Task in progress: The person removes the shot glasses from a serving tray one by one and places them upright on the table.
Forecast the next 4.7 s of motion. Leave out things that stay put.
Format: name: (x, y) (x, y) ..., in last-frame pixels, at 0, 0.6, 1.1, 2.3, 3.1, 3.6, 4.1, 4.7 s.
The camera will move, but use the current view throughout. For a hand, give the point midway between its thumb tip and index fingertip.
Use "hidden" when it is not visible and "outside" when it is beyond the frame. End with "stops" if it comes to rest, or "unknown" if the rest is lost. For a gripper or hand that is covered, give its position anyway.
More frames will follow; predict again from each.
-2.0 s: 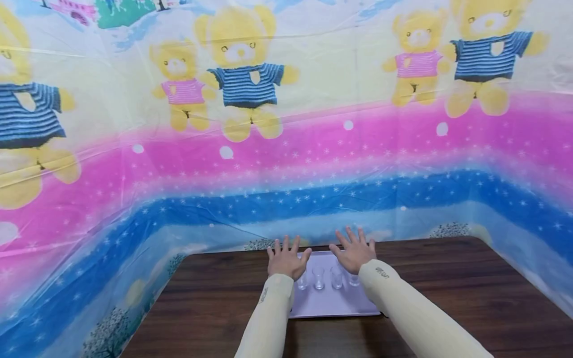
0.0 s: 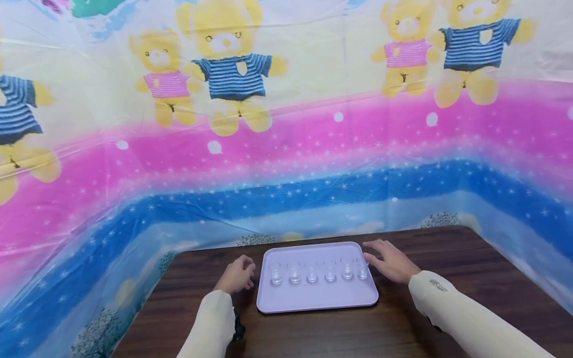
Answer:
clear shot glass: (363, 270) (363, 268) (368, 243) (369, 240) stops
clear shot glass: (346, 270) (346, 270) (346, 270) (346, 270) (346, 270) (346, 270) (346, 268) (367, 245)
left hand: (251, 259) (256, 276) stops
right hand: (355, 246) (353, 258) (359, 238) (359, 230) (342, 239) (337, 257) (338, 256) (357, 239)

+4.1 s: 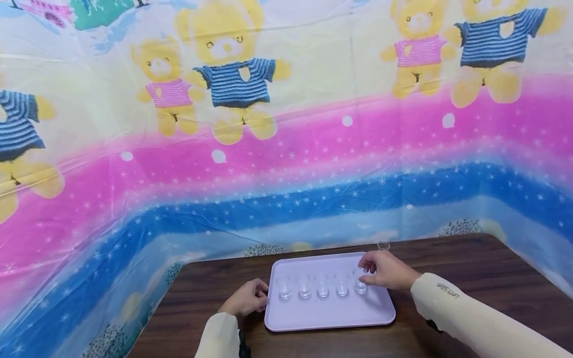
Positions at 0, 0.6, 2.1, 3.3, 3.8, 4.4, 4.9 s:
clear shot glass: (360, 282) (381, 257) (387, 260) stops
clear shot glass: (342, 286) (342, 286) (342, 286) (342, 286) (344, 282) (374, 267) (389, 271)
right hand: (351, 269) (371, 250) (364, 249) (335, 273) (336, 271) (364, 259) (380, 262)

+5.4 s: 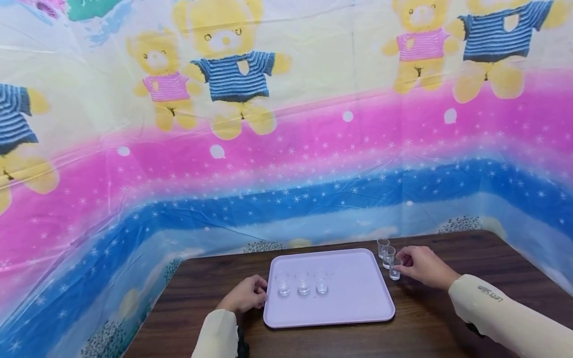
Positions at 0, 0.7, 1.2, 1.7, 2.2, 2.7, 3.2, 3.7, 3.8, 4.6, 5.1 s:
clear shot glass: (322, 283) (322, 283) (322, 283) (322, 283) (322, 283) (321, 283) (331, 276) (354, 268) (362, 266) (396, 274) (400, 278)
right hand: (385, 260) (378, 252) (353, 257) (332, 263) (315, 269) (313, 272) (322, 267) (346, 260) (352, 258) (385, 263) (389, 270)

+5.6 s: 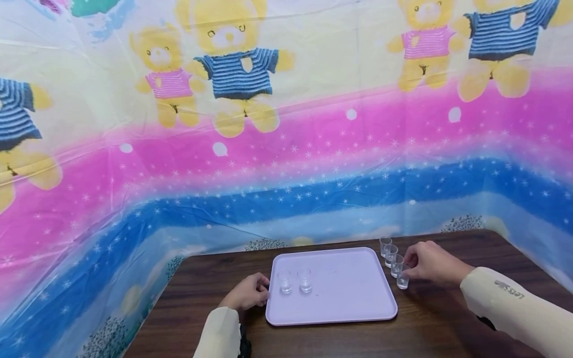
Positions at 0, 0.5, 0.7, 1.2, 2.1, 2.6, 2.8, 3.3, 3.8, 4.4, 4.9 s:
clear shot glass: (305, 281) (305, 281) (305, 281) (305, 281) (305, 281) (305, 281) (305, 282) (309, 281) (329, 273) (362, 271) (390, 276)
right hand: (391, 266) (378, 254) (366, 253) (331, 256) (305, 263) (298, 271) (297, 271) (300, 272) (319, 264) (352, 263) (379, 266)

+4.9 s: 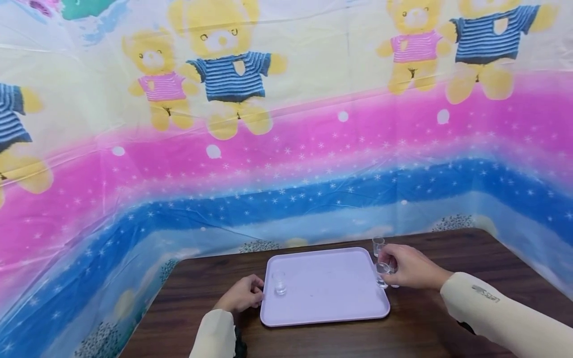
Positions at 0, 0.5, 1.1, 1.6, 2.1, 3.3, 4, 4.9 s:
clear shot glass: (382, 275) (399, 285) stops
clear shot glass: (280, 284) (280, 284) (280, 284) (280, 284) (280, 284) (280, 284) (283, 284) (331, 282)
right hand: (372, 265) (388, 274) (388, 274) (362, 263) (326, 258) (274, 273) (275, 274) (321, 273)

